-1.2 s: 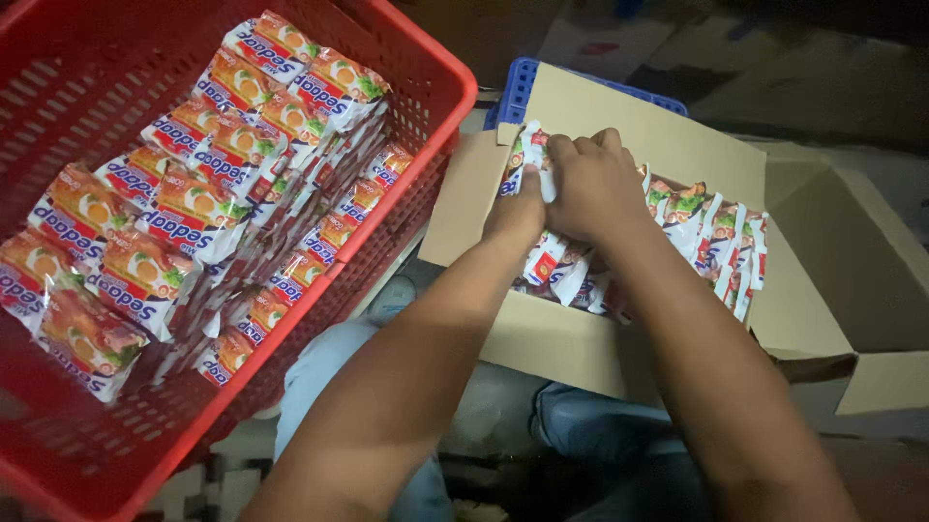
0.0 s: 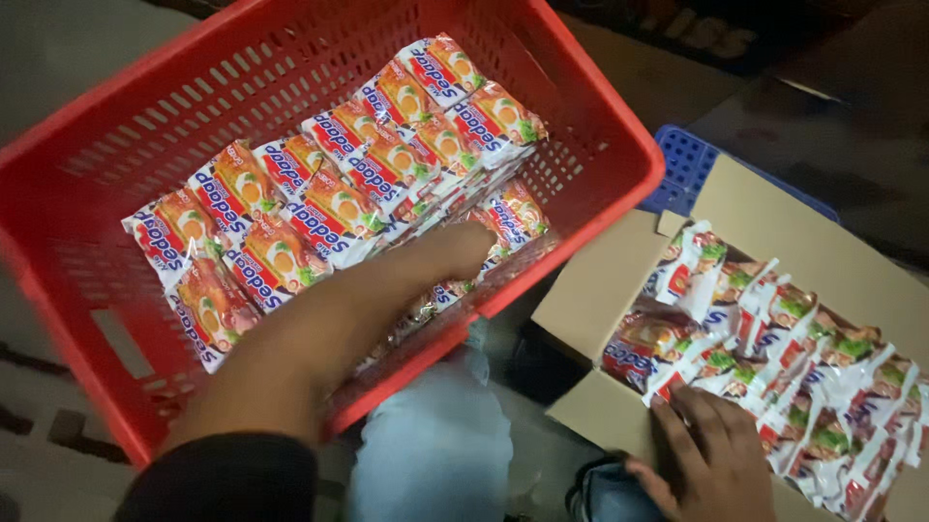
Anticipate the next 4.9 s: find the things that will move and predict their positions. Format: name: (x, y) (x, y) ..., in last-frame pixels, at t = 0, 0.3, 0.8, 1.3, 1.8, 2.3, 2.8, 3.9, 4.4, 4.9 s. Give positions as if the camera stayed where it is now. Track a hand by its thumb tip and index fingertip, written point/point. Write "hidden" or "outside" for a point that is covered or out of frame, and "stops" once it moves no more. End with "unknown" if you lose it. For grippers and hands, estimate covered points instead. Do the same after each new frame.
Sedaap noodle packet: (488, 244) (486, 250) (495, 251) (493, 244) (539, 186) (780, 414) (671, 371) (656, 359) stops
left hand: (467, 259)/(481, 256) (497, 221)/(492, 232) (502, 265)/(499, 239) (500, 244)/(500, 244) (535, 225)/(498, 200) (731, 327)/(708, 272) (754, 352)/(682, 349) (762, 381)/(676, 352) (463, 261)/(479, 264) (457, 287)/(480, 256)
right hand: (627, 465)/(657, 402) (629, 462)/(656, 402) (631, 458)/(655, 401) (627, 459)/(647, 399) (722, 490)/(753, 413) (773, 473)/(863, 408) (662, 402)/(671, 361) outside (907, 453)/(896, 416) unknown

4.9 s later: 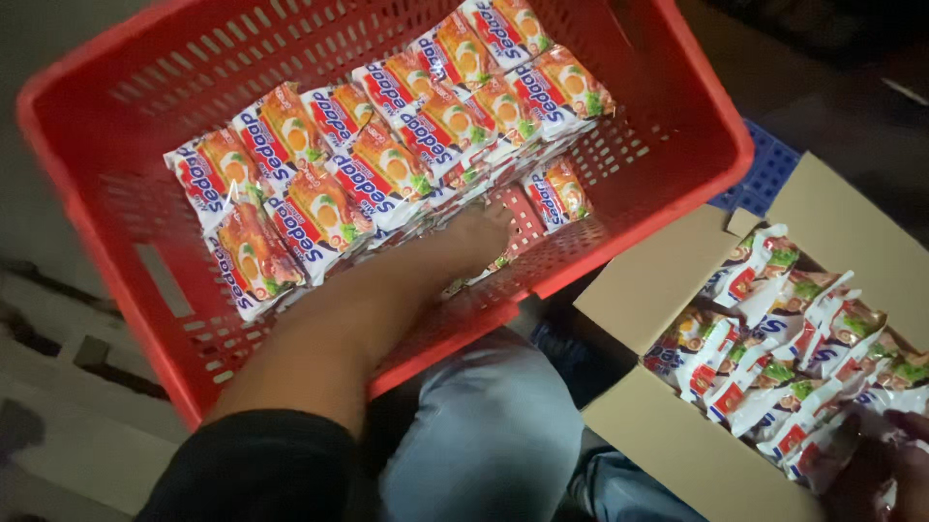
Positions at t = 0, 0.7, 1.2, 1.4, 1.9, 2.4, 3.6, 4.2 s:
Sedaap noodle packet: (486, 255) (668, 256) (902, 426) (785, 395) (739, 361) (695, 344) (687, 341) hidden
left hand: (487, 260)/(514, 230) (635, 253)/(630, 210) (750, 313)/(712, 274) (630, 296)/(617, 283) (668, 342)/(659, 327) (680, 298)/(671, 278) (691, 359)/(691, 284) (821, 407)/(819, 312)

